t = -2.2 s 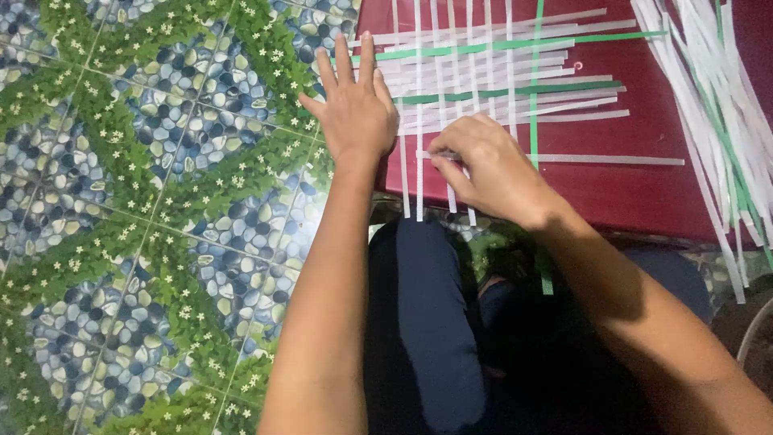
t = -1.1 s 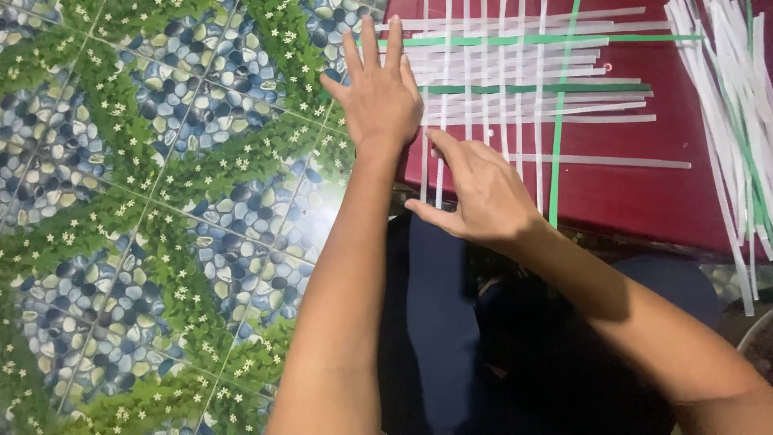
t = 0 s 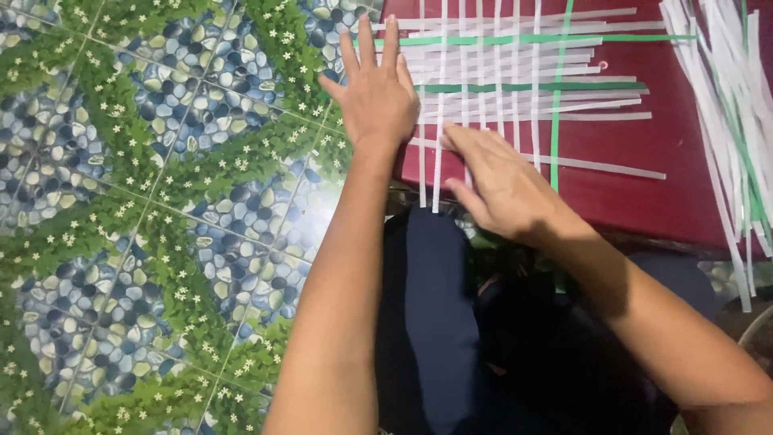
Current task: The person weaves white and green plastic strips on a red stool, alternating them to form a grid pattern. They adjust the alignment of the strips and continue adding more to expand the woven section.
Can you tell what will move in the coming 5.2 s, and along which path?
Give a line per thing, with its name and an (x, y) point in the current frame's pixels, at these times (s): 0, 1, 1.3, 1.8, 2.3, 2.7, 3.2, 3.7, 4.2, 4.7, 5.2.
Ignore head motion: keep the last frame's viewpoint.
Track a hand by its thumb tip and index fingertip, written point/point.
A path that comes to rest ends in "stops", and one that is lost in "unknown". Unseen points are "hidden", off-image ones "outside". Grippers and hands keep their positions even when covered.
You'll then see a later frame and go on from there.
white plastic strip: (537, 158) (527, 125) (518, 123) stops
left hand: (400, 60)/(391, 15) (401, 57)/(395, 16) (400, 58)/(394, 16) (419, 59)/(397, 14) (467, 60)/(443, 7) (485, 74)/(465, 32) (483, 81)/(474, 32) stops
right hand: (445, 184)/(444, 132) (471, 133)/(479, 95) (474, 134)/(483, 82) (499, 131)/(503, 51) (515, 144)/(505, 45) (511, 139)/(505, 48) (551, 138)/(555, 43) (562, 147)/(583, 15) (558, 143)/(576, 8) (546, 149)/(559, 14) (544, 147)/(554, 16)

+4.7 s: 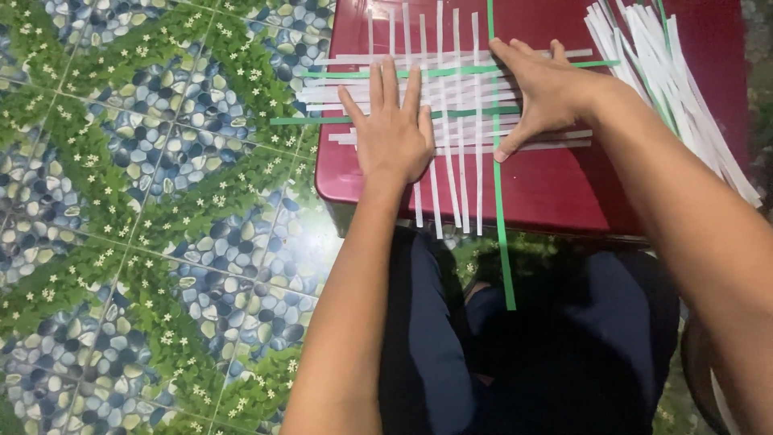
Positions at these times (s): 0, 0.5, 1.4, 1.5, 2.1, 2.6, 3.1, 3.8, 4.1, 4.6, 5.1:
long green plastic strip: (496, 135) (496, 141) (495, 141) (495, 141) (512, 130) stops
white plastic strip: hidden hidden (455, 49) (455, 49) (451, 47) (442, 57) stops
left hand: (428, 107)/(415, 63) (426, 108)/(415, 66) (424, 109)/(416, 67) (423, 110)/(417, 67) (422, 107)/(410, 66) (422, 107)/(410, 67) (421, 105)/(406, 66) (427, 104)/(406, 64) (430, 106)/(421, 62) (415, 97)/(399, 58) (414, 96)/(399, 58)
right hand: (496, 162)/(492, 40) (493, 161)/(487, 42) (483, 152)/(470, 60) (483, 151)/(471, 60) (432, 53)/(415, 21) (426, 64)/(412, 50) (437, 70)/(417, 56) (438, 70)/(418, 58) (433, 68)/(422, 62) (415, 81)/(410, 55) (422, 71)/(414, 61)

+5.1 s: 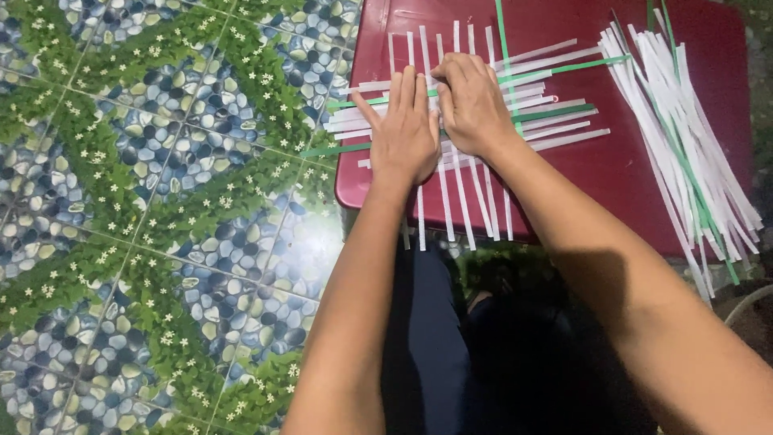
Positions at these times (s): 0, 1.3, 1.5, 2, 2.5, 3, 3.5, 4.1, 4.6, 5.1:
white plastic strip: hidden hidden hidden hidden hidden (727, 112) (732, 111) (729, 111) outside (742, 162)
left hand: (435, 110)/(421, 73) (443, 107)/(430, 64) (445, 103)/(432, 61) (455, 90)/(447, 32) (468, 292)/(478, 272) (465, 299)/(467, 293) (465, 298)/(468, 289) (459, 293)/(460, 283) (459, 293)/(460, 284) (463, 301)/(468, 290)
right hand: (445, 86)/(437, 77) (482, 84)/(478, 53) (620, 101)/(638, 73) (737, 201)/(767, 186) (740, 190)/(754, 173) (731, 197)/(735, 184) (717, 198)/(726, 189) (735, 206)/(720, 214) outside (771, 261)/(746, 249)

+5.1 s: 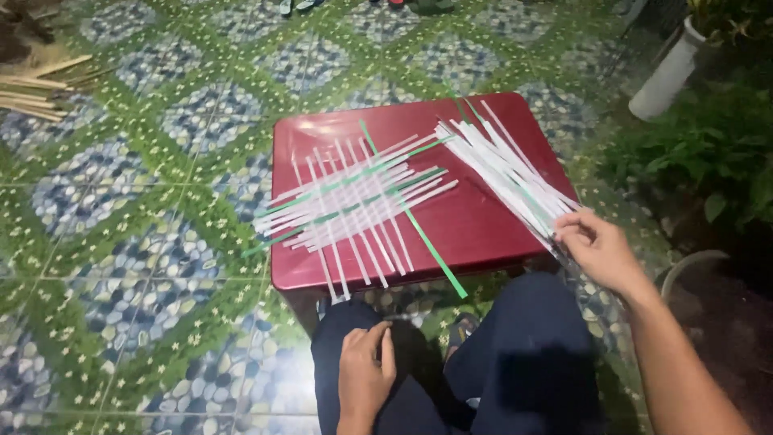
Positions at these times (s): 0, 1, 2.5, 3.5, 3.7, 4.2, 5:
white plastic strip: (519, 179) (491, 231) (498, 248) (481, 227) (489, 224) (477, 221) (477, 219)
left hand: (385, 334)/(389, 325) (392, 282)/(405, 256) (403, 272)/(397, 261) stops
right hand: (567, 232)/(554, 229) (514, 236)/(513, 233) (514, 253)/(510, 255) (496, 226)/(490, 228) (508, 224)/(501, 225) (488, 219)/(484, 220) (448, 218)/(448, 218)

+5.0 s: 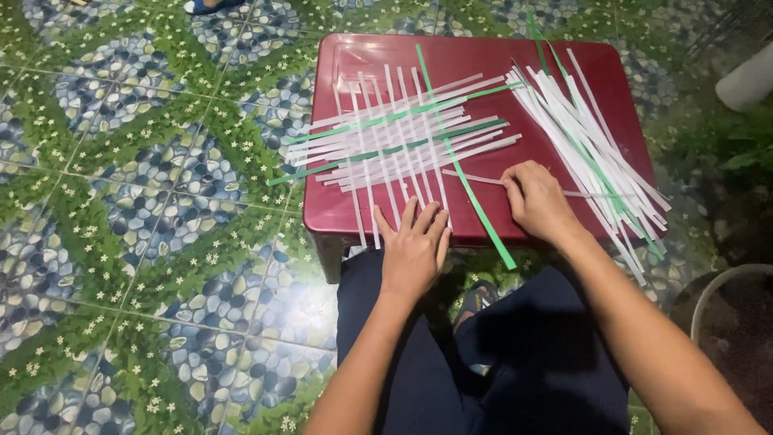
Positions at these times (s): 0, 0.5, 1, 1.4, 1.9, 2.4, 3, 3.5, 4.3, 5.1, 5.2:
white plastic strip: (540, 188) (542, 193) (527, 191) (524, 190) (522, 193) (507, 189) (509, 189) (495, 186) (500, 173) (505, 159) (504, 159)
left hand: (448, 230)/(446, 214) (429, 250)/(439, 211) (436, 239)/(436, 213) (431, 236)/(434, 222) (420, 226)/(430, 207) (419, 219)/(428, 201) (419, 220)/(429, 200) (422, 220)/(432, 202) (413, 227)/(411, 205) (403, 215)/(404, 188) (402, 217)/(404, 189)
right hand: (506, 182)/(505, 181) (508, 186)/(504, 186) (490, 188)/(489, 186) (490, 189)/(488, 187) (490, 192)/(488, 190) (478, 189)/(474, 185) (479, 185)/(472, 186) (470, 192)/(464, 181) (475, 182)/(469, 176) (485, 175)/(476, 169) (483, 176)/(474, 171)

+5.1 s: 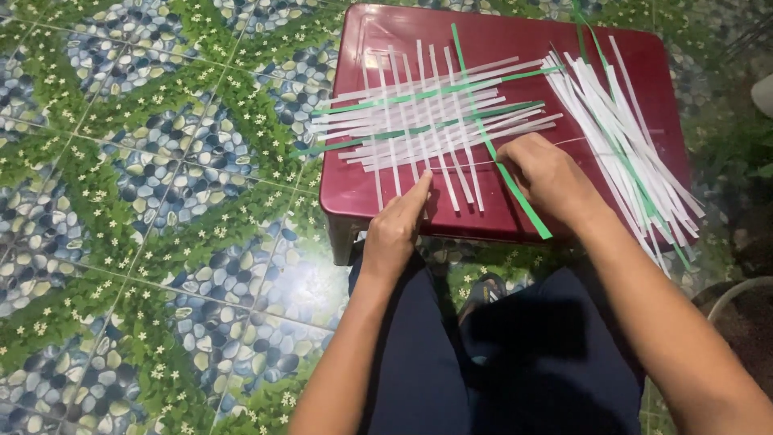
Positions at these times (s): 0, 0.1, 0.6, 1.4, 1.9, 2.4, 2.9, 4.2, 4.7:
white plastic strip: (536, 151) (536, 151) (527, 161) (522, 179) (527, 172) (525, 170) (520, 164) (515, 159) (514, 161)
left hand: (425, 203)/(429, 174) (424, 204)/(428, 175) (426, 202)/(430, 173) (429, 202)/(431, 174) (443, 232)/(444, 193) (436, 229)/(438, 209) (435, 231)/(438, 209) (427, 204)/(419, 180) (427, 203)/(419, 182)
right hand: (513, 167)/(504, 160) (511, 167)/(502, 161) (485, 159)/(470, 161) (440, 175)/(437, 158) (437, 172)/(440, 167) stops

